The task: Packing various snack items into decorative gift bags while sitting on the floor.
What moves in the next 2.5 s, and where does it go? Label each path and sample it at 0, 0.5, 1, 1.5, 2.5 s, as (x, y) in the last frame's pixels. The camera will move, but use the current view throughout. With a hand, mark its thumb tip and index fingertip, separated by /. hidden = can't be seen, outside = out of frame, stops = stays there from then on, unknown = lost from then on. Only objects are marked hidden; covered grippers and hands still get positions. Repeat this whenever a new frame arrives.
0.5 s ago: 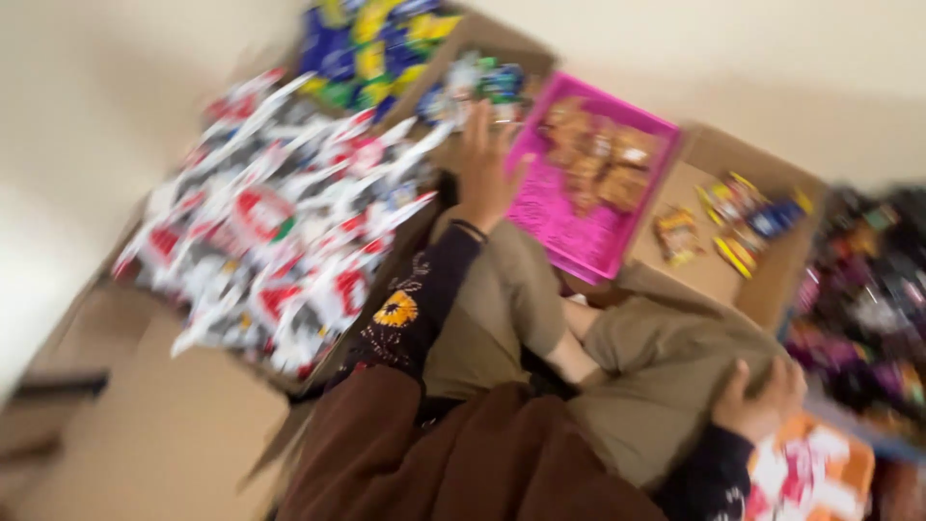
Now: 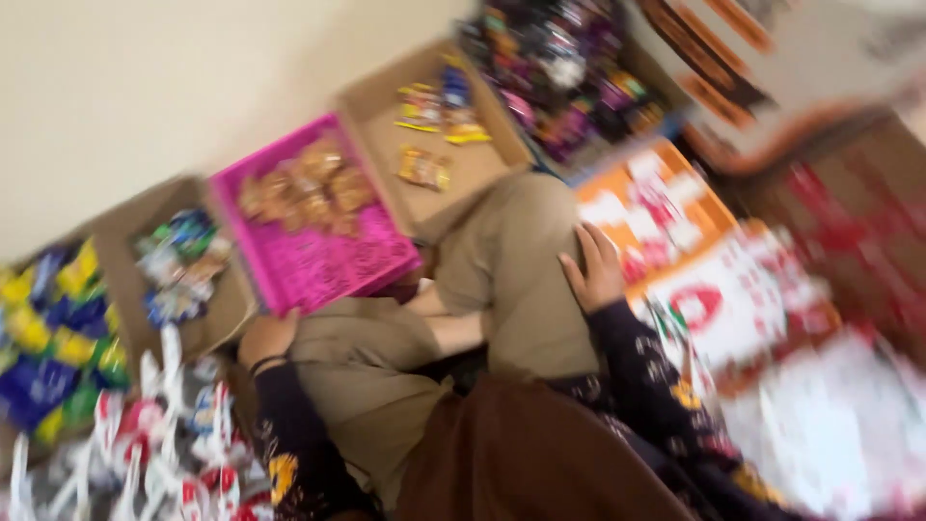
white strawberry-print gift bag: (719, 301) (719, 301) (719, 301) (728, 294) (642, 208)
left hand: (295, 311)/(280, 329) (270, 331)/(249, 348) (273, 335)/(250, 352) (276, 335)/(247, 354) (288, 313)/(274, 313)
right hand: (563, 258)/(577, 229) (703, 315)/(721, 305) (699, 316)/(732, 302) (690, 314)/(721, 293) (614, 223)/(639, 203)

